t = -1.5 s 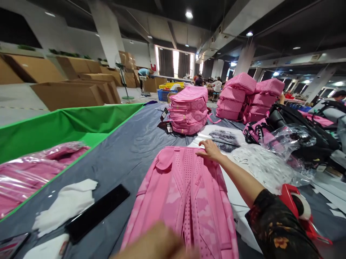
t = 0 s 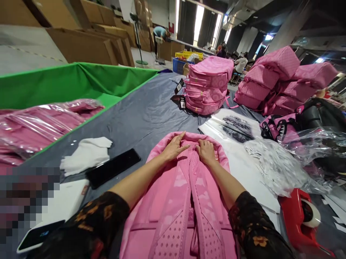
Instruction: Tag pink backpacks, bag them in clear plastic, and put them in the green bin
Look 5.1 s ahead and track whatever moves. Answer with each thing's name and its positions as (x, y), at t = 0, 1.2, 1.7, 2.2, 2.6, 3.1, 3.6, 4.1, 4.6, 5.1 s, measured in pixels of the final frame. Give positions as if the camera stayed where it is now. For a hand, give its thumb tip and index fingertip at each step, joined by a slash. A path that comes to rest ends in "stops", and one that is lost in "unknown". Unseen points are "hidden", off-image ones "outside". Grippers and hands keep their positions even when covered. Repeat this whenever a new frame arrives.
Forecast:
pink backpack: (184, 201) (183, 188) (181, 180) (184, 184) (180, 186) (186, 178) (186, 183) (184, 201) (194, 187) (192, 190)
white power bank: (57, 212) (57, 212) (57, 212) (57, 212) (57, 212) (57, 212) (57, 212) (57, 212) (52, 212) (34, 224)
left hand: (190, 147)/(186, 136) (197, 160)/(198, 146) unknown
right hand: (196, 145)/(198, 142) (201, 140)/(202, 136) (168, 133)/(169, 128) (175, 158)/(169, 152) (183, 173)/(182, 166) (196, 164)/(191, 159) (176, 249)/(175, 244) (176, 220)/(173, 217) (182, 169)/(179, 165) (183, 170)/(179, 165)

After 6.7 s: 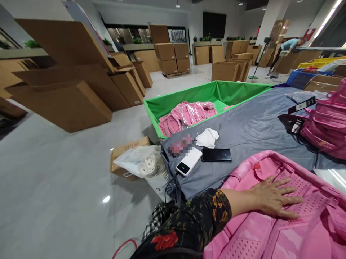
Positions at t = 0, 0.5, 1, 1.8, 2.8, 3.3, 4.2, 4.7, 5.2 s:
pink backpack: (281, 212) (261, 231) stops
clear plastic bag: (334, 178) (339, 203) outside (307, 228) (298, 219) (330, 169) (277, 207) (252, 246) (254, 256)
left hand: (299, 219)/(301, 199) (301, 206)/(296, 214) (270, 219)/(267, 186) (231, 186)/(233, 185) (233, 179)/(230, 175) (273, 135)/(273, 140) (215, 182)/(219, 175) (197, 219)/(200, 217) (209, 241)/(201, 242)

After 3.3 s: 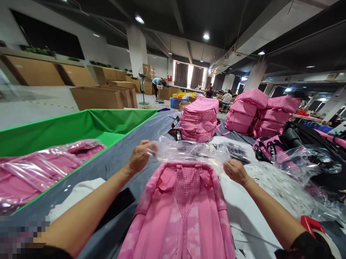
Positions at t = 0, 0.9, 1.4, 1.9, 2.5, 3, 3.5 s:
clear plastic bag: (190, 153) (177, 200) (171, 258) outside (171, 227) stops
left hand: (157, 149)/(158, 153) (107, 250)/(117, 230) outside outside outside outside outside
right hand: (222, 166)/(223, 168) (241, 243)/(237, 224) outside outside outside outside outside

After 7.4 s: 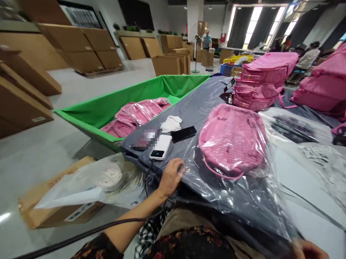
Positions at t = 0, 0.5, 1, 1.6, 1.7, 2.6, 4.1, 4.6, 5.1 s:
clear plastic bag: (232, 158) (223, 158) (217, 158) (227, 158) (223, 158) (225, 150) (223, 144) hidden hidden
left hand: (182, 169)/(182, 166) (172, 181)/(161, 188) unknown

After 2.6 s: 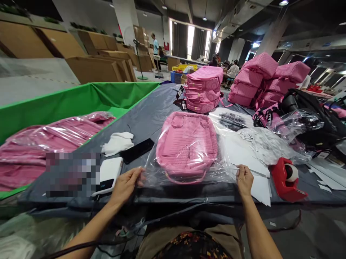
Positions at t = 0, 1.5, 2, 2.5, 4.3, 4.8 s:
clear plastic bag: (187, 153) (182, 148) hidden hidden hidden hidden
left hand: (141, 168)/(144, 171) (184, 169)/(180, 174) unknown
right hand: (241, 165)/(237, 169) (295, 180)/(296, 185) (298, 183)/(301, 191) (270, 179)/(274, 191) (303, 182)/(301, 187) (301, 183)/(302, 192)

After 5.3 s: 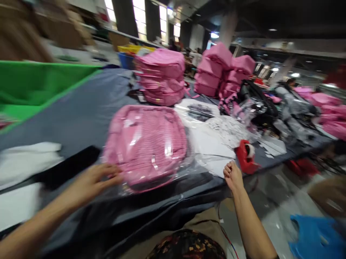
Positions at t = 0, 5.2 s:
white cloth: (28, 162) (143, 168)
right hand: (230, 155)/(231, 164) (168, 151)/(168, 159)

